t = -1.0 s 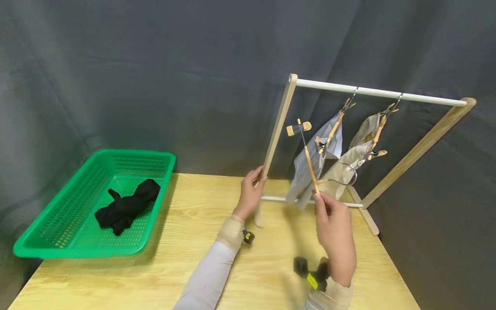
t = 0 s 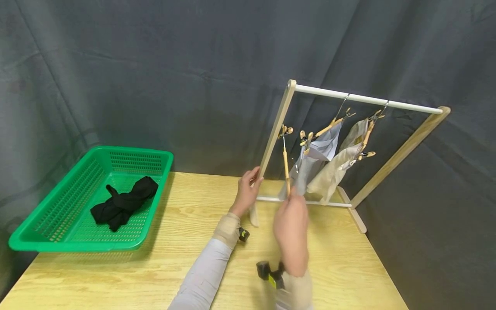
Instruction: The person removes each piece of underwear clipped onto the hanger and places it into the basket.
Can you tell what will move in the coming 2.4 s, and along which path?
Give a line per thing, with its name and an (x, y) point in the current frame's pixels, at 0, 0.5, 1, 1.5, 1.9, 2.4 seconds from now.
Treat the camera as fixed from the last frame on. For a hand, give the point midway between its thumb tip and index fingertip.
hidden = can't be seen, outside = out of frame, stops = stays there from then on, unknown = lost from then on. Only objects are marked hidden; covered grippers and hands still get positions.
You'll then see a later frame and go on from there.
wooden clip hanger: (288, 178) (285, 156) (278, 147) (297, 123) (301, 111) (302, 113)
right hand: (291, 195) (286, 172) (281, 159) (300, 135) (306, 120) (307, 126)

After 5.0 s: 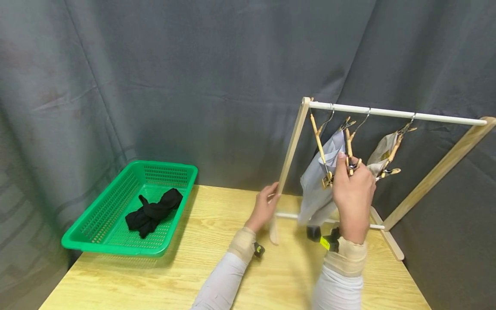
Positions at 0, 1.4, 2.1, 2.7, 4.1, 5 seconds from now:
wooden clip hanger: (349, 143) (351, 144) (352, 153) (327, 199) (277, 201) (265, 196)
light blue-gray underwear: (319, 183) (321, 180) (322, 188) (318, 240) (278, 242) (259, 235)
left hand: (283, 189) (283, 189) (283, 189) (282, 189) (242, 195) (225, 192)
right hand: (349, 159) (361, 166) (363, 181) (370, 215) (328, 205) (311, 200)

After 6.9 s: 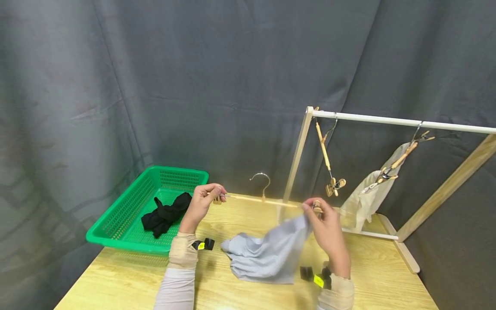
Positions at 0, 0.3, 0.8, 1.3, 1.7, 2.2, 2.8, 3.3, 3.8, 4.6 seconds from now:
light blue-gray underwear: (271, 254) (270, 254) (269, 253) (269, 251) (265, 249) (265, 246) (265, 245) (264, 247) (262, 245) (256, 247)
left hand: (225, 193) (225, 194) (230, 198) (239, 208) (253, 208) (250, 206) stops

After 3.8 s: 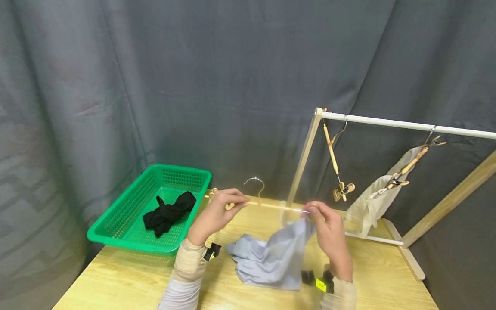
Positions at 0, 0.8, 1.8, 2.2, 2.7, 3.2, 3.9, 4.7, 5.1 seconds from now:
wooden clip hanger: (260, 204) (260, 205) (263, 205) (266, 208) (279, 209) (298, 205) (294, 205) stops
light blue-gray underwear: (275, 257) (269, 260) (269, 260) (269, 260) (269, 260) (269, 260) (277, 262) (267, 259) (251, 243)
left hand: (251, 207) (252, 207) (254, 208) (256, 211) (266, 215) (298, 267) (280, 284) (280, 261) (277, 235)
right hand: (312, 210) (311, 209) (277, 207) (273, 215) (287, 215) (308, 211) stops

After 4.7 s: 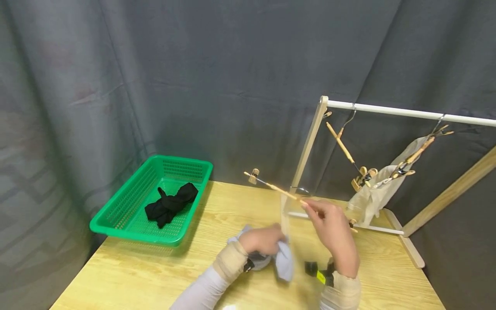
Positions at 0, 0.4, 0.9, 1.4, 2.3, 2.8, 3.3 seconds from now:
light blue-gray underwear: (275, 255) (260, 240) (255, 233) (261, 232) (265, 220) (268, 228) (260, 237)
left hand: (283, 252) (280, 227) (271, 220) (276, 212) (267, 205) (268, 207) (261, 205)

